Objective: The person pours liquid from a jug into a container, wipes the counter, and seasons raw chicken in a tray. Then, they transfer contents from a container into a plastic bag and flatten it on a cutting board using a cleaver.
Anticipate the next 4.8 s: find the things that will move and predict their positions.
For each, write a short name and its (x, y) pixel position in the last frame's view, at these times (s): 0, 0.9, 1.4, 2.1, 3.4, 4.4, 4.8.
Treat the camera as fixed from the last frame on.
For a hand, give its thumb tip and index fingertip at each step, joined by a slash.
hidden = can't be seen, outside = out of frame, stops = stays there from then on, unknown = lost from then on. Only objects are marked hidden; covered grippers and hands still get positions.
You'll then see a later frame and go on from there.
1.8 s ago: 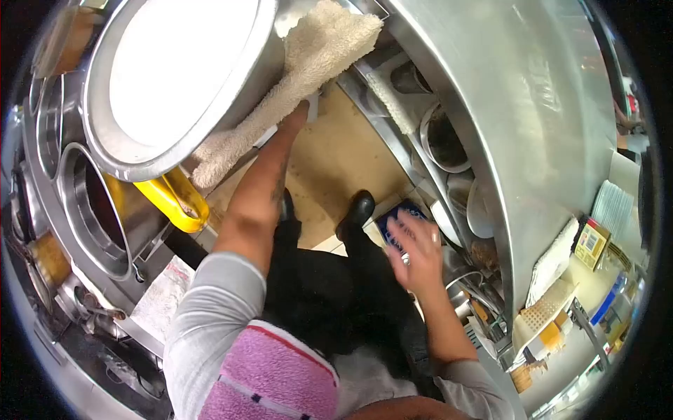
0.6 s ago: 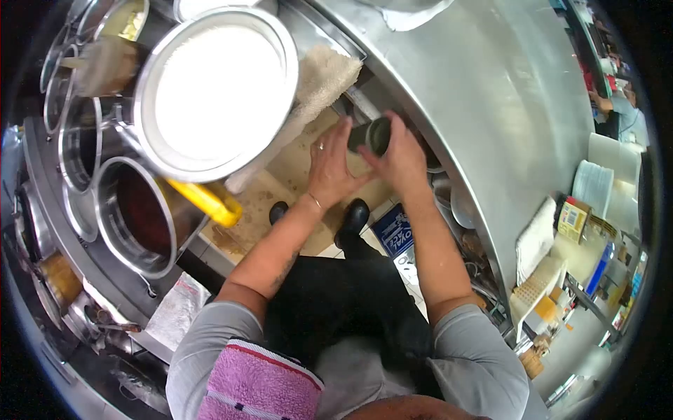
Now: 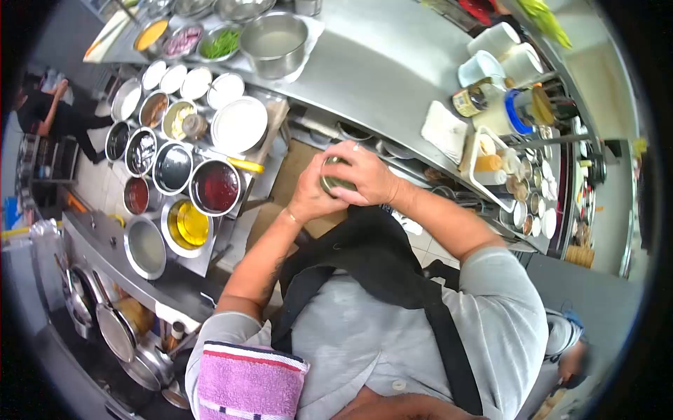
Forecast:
green steel tumbler: (328, 181) hidden hidden (389, 103) stops
round green tumbler lid: (339, 176) (392, 94) (402, 96) (413, 97) (411, 103) stops
white plastic jug: hidden hidden hidden hidden (316, 168) (350, 87) (354, 85)
left hand: (350, 191)/(335, 154) (402, 107)/(383, 86) (398, 116)/(386, 89) (350, 170)/(332, 154) (325, 171)/(312, 168) (354, 76)/(333, 64) (359, 74)/(346, 61)
right hand: (334, 189)/(325, 170) (398, 110)/(402, 85) (400, 113)/(388, 89) (407, 104)/(419, 90) (324, 155)/(327, 137) (367, 57)/(354, 49) (368, 63)/(355, 57)

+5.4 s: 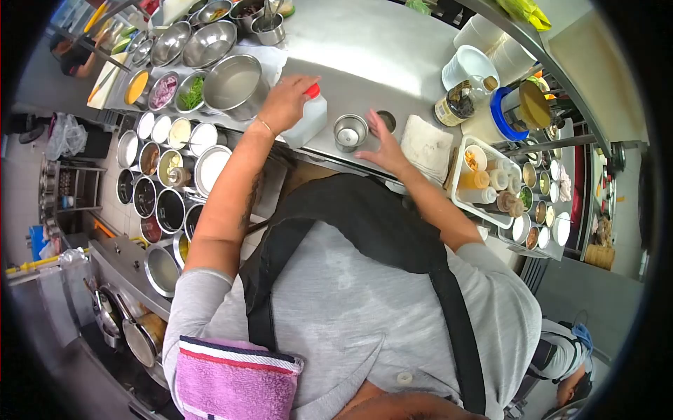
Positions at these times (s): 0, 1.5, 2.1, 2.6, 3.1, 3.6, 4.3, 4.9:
green steel tumbler: (350, 132) (339, 75) (335, 74) (337, 68) (337, 65) stops
red jug cap: (312, 90) (239, 125) (235, 136) (237, 138) stops
left hand: (308, 101)/(318, 78) (247, 122)/(245, 120) (242, 135)/(239, 133) (242, 138)/(240, 136) unknown
right hand: (354, 156)/(370, 111) (335, 95)/(349, 61) (340, 92)/(345, 57) (344, 87)/(346, 50) (346, 83)/(345, 48) (349, 79)/(343, 46) (352, 77)/(342, 44) (351, 73)/(338, 41)

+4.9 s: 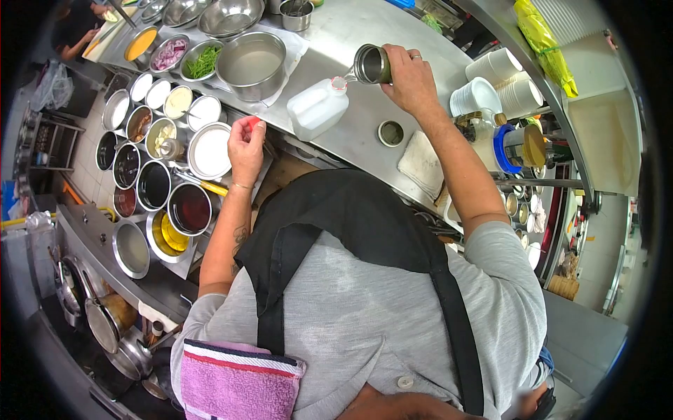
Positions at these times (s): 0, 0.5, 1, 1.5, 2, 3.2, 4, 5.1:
green steel tumbler: (374, 65) (374, 65) (371, 65) (367, 66) (361, 68) (375, 99) stops
white plastic jug: (318, 109) (318, 109) (318, 109) (318, 109) (318, 109) (318, 109) (300, 127) (300, 151)
red jug cap: (253, 122) (254, 122) (253, 122) (253, 123) (253, 123) (340, 128) (420, 162) (426, 151)
left hand: (261, 122)/(258, 121) (261, 124)/(258, 122) (261, 124)/(258, 122) (260, 124)/(257, 122) (261, 124)/(257, 122) (338, 139)/(342, 113) (310, 113)/(294, 114) (304, 145)/(287, 149)
right hand: (387, 81)/(386, 48) (388, 79)/(384, 47) (387, 75)/(380, 48) (386, 70)/(372, 49) (380, 67)/(366, 49) (369, 139)/(384, 107) (416, 165)/(418, 158) (424, 155)/(423, 148)

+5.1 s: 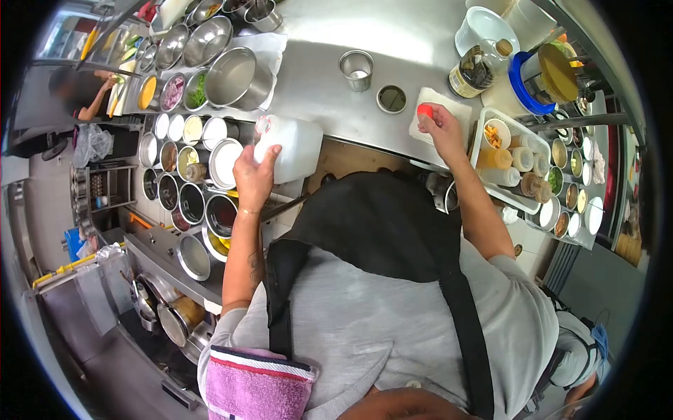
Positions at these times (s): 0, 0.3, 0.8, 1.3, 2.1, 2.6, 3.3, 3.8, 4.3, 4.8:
green steel tumbler: (356, 70) (356, 70) (356, 70) (356, 70) (322, 107) (316, 125) (316, 127) (314, 127) (314, 129) (317, 123)
white plastic jug: (290, 147) (289, 145) (291, 143) (285, 148) (277, 159) (267, 174) (265, 175) (266, 175) stops
red jug cap: (425, 110) (428, 111) (430, 113) (418, 118) (398, 127) stops
left hand: (274, 146)/(264, 153) (279, 146)/(263, 153) (282, 138)/(268, 145) (271, 140)/(258, 146) (283, 142)/(277, 126) (289, 149)/(284, 137) (289, 148)/(283, 137) (288, 144)/(283, 138) (286, 143)/(283, 140) (281, 154)/(276, 139)
right hand: (422, 115)/(421, 107) (425, 114)/(424, 106) (425, 118)/(430, 106) (381, 116)/(402, 82) (328, 124)/(323, 87) (325, 140)/(316, 106) (326, 143)/(317, 108) (323, 143)/(314, 109) (324, 145)/(313, 112) (321, 148)/(313, 106)

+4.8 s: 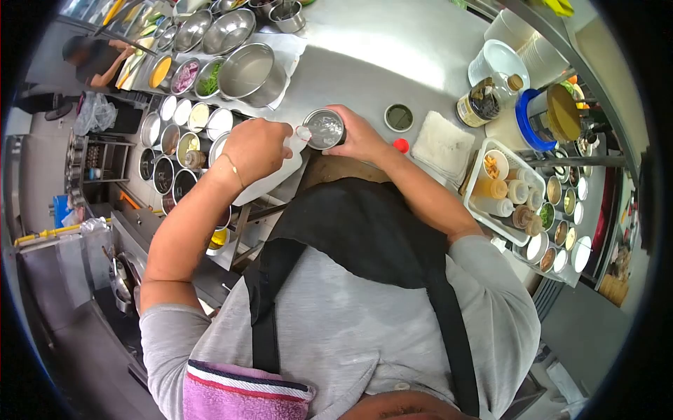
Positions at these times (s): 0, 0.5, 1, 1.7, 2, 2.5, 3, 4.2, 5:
green steel tumbler: (325, 129) (302, 128) (118, 136) hidden hidden hidden hidden (333, 109) (327, 125)
white plastic jug: (272, 172) (244, 164) (236, 170) (235, 172) (235, 171) (234, 170) (233, 174) (252, 170) (271, 167)
left hand: (286, 153)/(284, 138) (246, 165)/(232, 147) (233, 173)/(218, 157) (230, 173)/(215, 157) (231, 172)/(216, 157) (230, 174)/(215, 159) (230, 176)/(214, 162) (253, 166)/(242, 145) (290, 146)/(288, 132)
right hand: (326, 154)/(324, 112) (308, 175)/(281, 57) (98, 116)/(112, 20) unknown

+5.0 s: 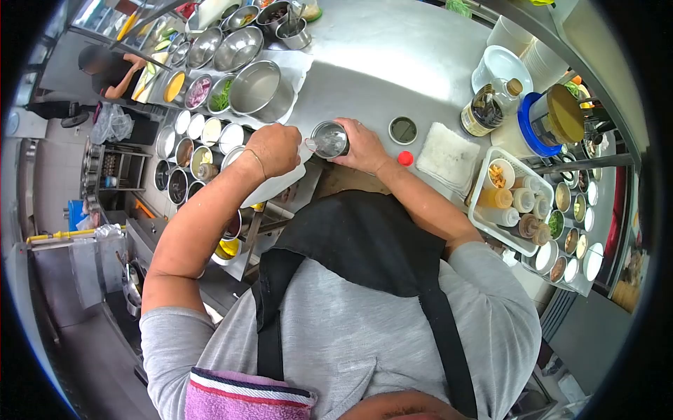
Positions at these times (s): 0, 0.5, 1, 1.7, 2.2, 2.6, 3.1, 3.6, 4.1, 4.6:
green steel tumbler: (330, 140) (333, 138) (334, 135) (336, 124) stops
white plastic jug: (276, 180) (280, 175) (281, 170) (292, 157) (291, 174) (326, 200) (318, 239) (285, 275) (282, 279) (293, 266)
red jug cap: (405, 159) (405, 159) (405, 159) (405, 159) (394, 151) (330, 157) (325, 214) (284, 267) (279, 277) (290, 260)
left hand: (293, 160)/(292, 147) (298, 154)/(296, 142) (300, 149)/(298, 137) (306, 137)/(300, 124) (294, 162)/(285, 147) (320, 190)/(312, 171) (318, 230)/(311, 213) (288, 275)/(280, 264) (286, 282)/(279, 271) (296, 267)/(288, 257)
right hand: (333, 157)/(337, 121) (334, 158)/(339, 120) (334, 154)/(341, 119) (333, 141)/(345, 108) (395, 159)/(394, 147) (324, 169)/(325, 155) (328, 222)/(331, 200) (292, 280)/(285, 246) (285, 282)/(284, 261) (302, 259)/(300, 245)

